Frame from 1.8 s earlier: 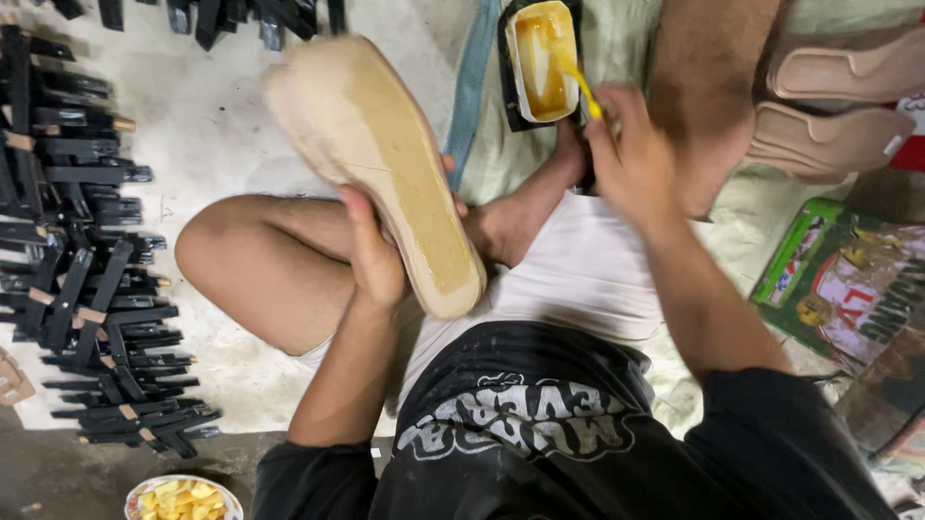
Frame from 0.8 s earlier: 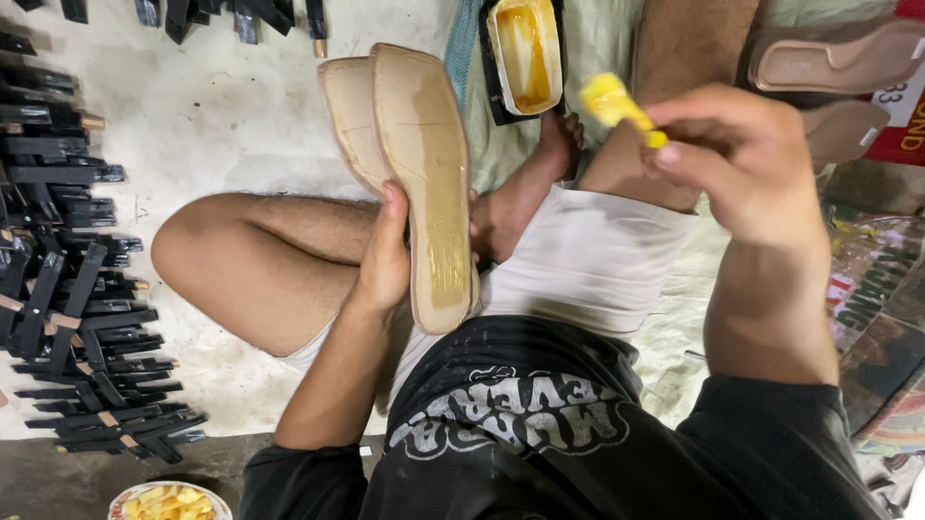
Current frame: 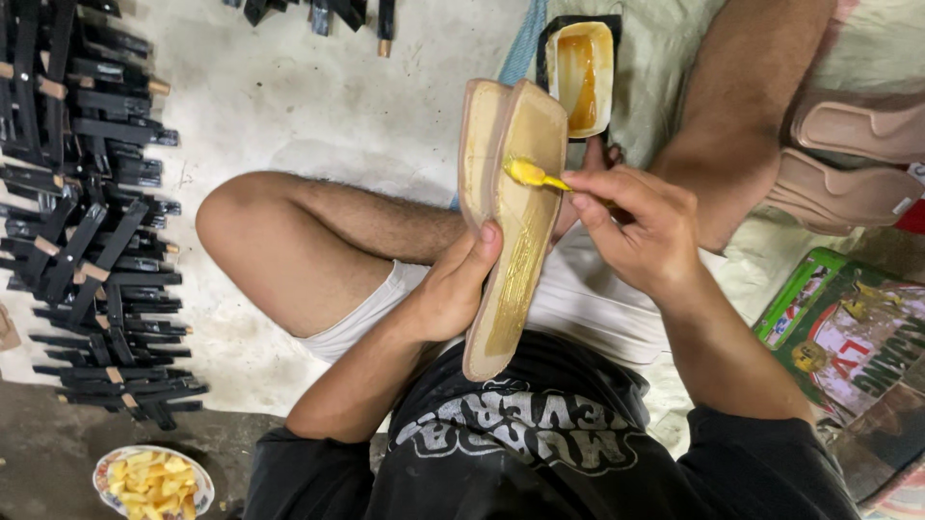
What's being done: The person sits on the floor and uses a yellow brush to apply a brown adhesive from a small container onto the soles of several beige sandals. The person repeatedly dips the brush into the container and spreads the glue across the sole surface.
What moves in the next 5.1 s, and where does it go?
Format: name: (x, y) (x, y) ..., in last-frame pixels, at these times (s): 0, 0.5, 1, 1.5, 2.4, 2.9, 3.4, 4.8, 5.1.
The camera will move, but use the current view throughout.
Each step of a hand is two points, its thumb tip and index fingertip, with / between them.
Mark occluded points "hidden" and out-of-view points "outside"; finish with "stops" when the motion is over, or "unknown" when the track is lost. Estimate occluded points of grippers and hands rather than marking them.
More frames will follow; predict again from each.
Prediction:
yellow glue brush: (546, 179) (534, 225) (522, 272) (671, 147) hidden hidden outside (743, 169) (647, 136)
beige sandal sole: (523, 224) (505, 196) (469, 170) (514, 11) hidden hidden hidden hidden hidden
beige sandal sole: (478, 159) (451, 139) (385, 129) (396, 10) outside outside outside (515, 55) (497, 105)
left hand: (486, 225)/(540, 239) (462, 203)/(533, 214) (422, 173)/(499, 171) (523, 95)/(515, 64) (190, 422)/outside outside outside outside (459, 70)/(529, 90)
right hand: (577, 193)/(573, 174) (564, 228)/(557, 212) (553, 272)/(544, 260) (602, 201)/(605, 197) unknown

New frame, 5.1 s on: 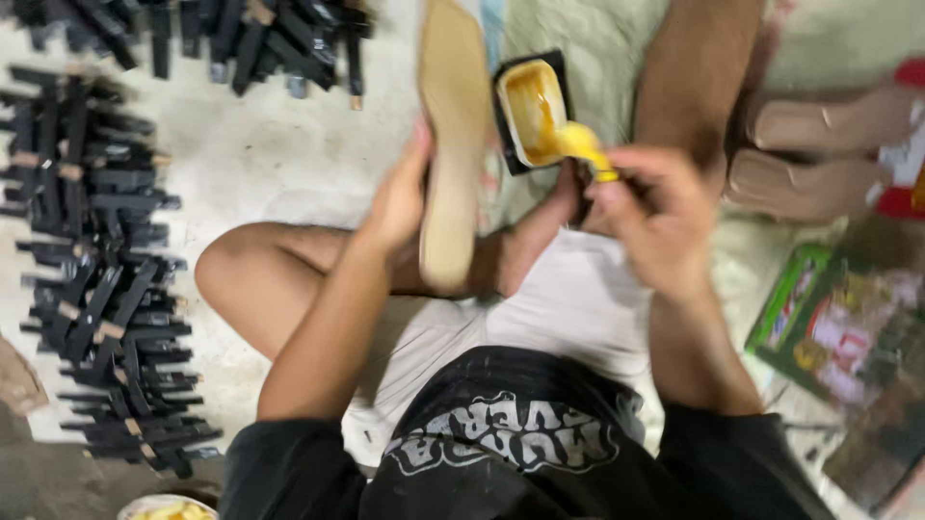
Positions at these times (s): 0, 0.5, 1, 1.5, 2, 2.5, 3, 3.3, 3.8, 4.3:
yellow glue brush: (594, 155) (522, 158) (504, 231) (507, 312) (593, 180) (561, 146) (580, 164) (544, 186) (512, 204) (489, 287)
beige sandal sole: (455, 142) (485, 244) (475, 229) (407, 196) (472, 304) (456, 244) (442, 223) (473, 241) (477, 241) (456, 213)
left hand: (414, 115)/(486, 125) (450, 249)/(513, 239) (426, 231)/(509, 227) (355, 219)/(413, 161) (429, 245)/(514, 259) (417, 216)/(485, 224) (397, 199)/(468, 199) (427, 230)/(491, 215) (437, 240)/(500, 225) (409, 219)/(476, 197)
right hand: (611, 189)/(623, 156) (551, 184)/(542, 160) (541, 228)/(522, 216) (545, 302)/(525, 288) (567, 222)/(563, 200) (575, 151)/(568, 141) (622, 182)/(612, 163) (583, 208)/(577, 191) (541, 218)/(534, 203) (520, 280)/(501, 275)

